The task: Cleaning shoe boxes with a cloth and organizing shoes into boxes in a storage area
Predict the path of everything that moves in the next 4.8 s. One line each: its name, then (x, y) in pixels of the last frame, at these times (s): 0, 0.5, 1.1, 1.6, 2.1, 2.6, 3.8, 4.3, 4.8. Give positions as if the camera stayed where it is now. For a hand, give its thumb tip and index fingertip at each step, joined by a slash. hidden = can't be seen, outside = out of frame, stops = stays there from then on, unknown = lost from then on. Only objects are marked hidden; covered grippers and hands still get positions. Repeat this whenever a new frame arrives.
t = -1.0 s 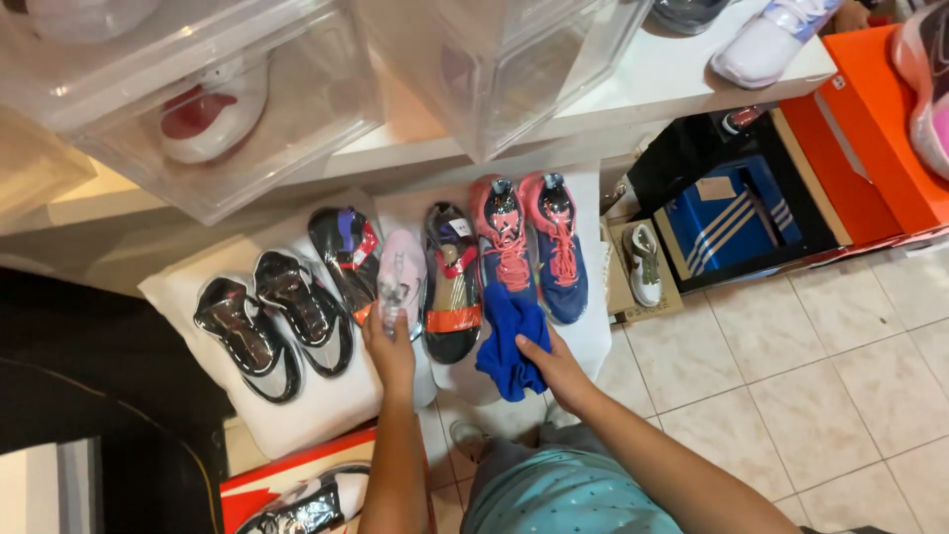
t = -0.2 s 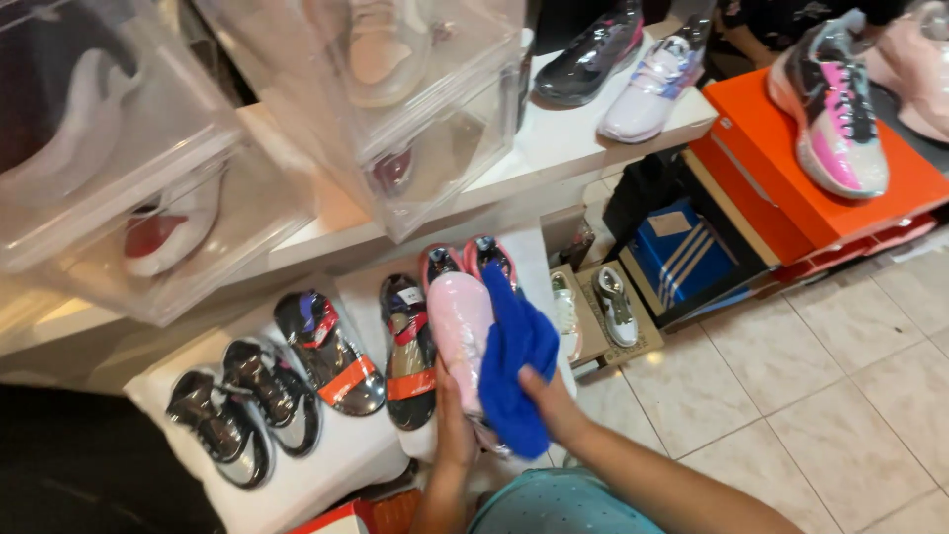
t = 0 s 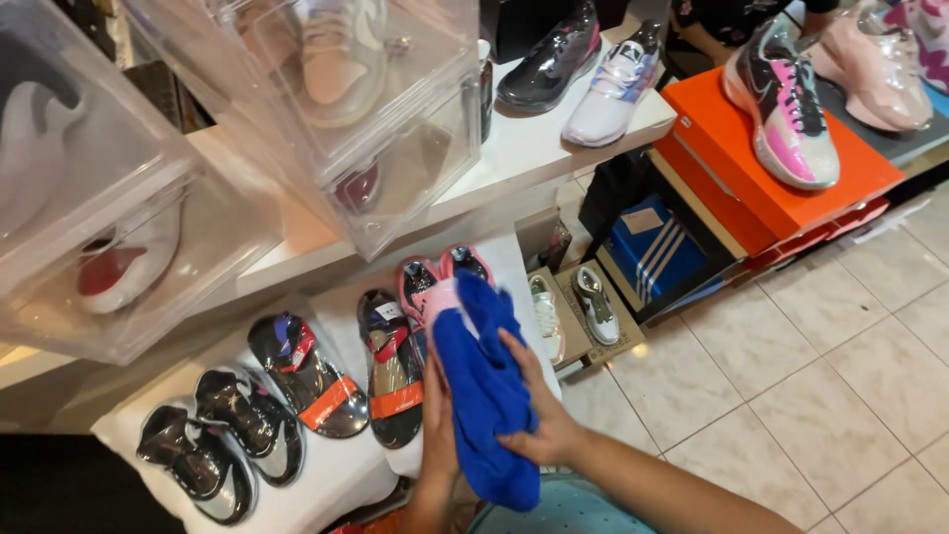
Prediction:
light pink sneaker: (449, 319) (498, 387) (471, 362) (463, 298) (500, 347) (502, 376) (454, 362) (411, 333) (383, 273)
blue cloth: (486, 393) (528, 333) (488, 365) (450, 377) (534, 281) (523, 298) (535, 368) (498, 326) (408, 366)
left hand: (456, 386)/(442, 350) (474, 383)/(467, 337) (477, 392)/(453, 342) (476, 412)/(469, 365) (511, 385)/(486, 321) (507, 395)/(492, 335) (442, 390)/(424, 317) (423, 370)/(397, 325) (402, 379)/(391, 328)
right hand: (497, 426)/(506, 334) (528, 354)/(517, 326) (502, 391)/(495, 335) (473, 401)/(481, 308) (553, 301)/(543, 264) (493, 339)/(489, 274) (481, 399)/(474, 344) (444, 382)/(440, 321) (451, 389)/(454, 327)

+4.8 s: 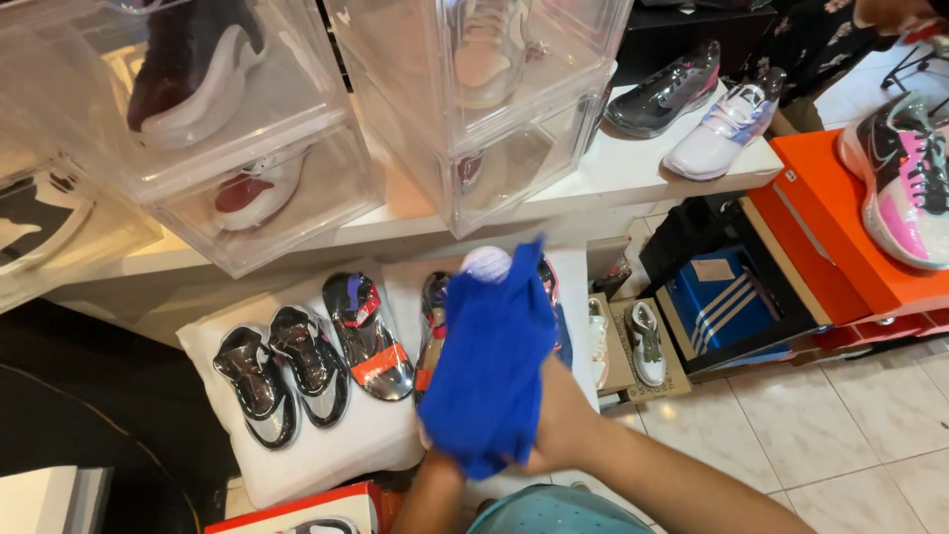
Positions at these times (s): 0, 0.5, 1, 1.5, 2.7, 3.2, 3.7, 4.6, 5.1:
light pink sneaker: (485, 274) (438, 308) (493, 372) (423, 374) outside outside hidden outside outside
blue cloth: (489, 363) (508, 412) (570, 382) (498, 401) outside outside outside outside outside
left hand: (483, 372)/(481, 326) (416, 348)/(415, 317) (453, 410)/(460, 331) (419, 427)/(426, 384) outside outside unknown
right hand: (524, 396)/(538, 337) (528, 426)/(549, 365) (535, 394)/(526, 374) (511, 428)/(505, 403) outside outside outside outside outside

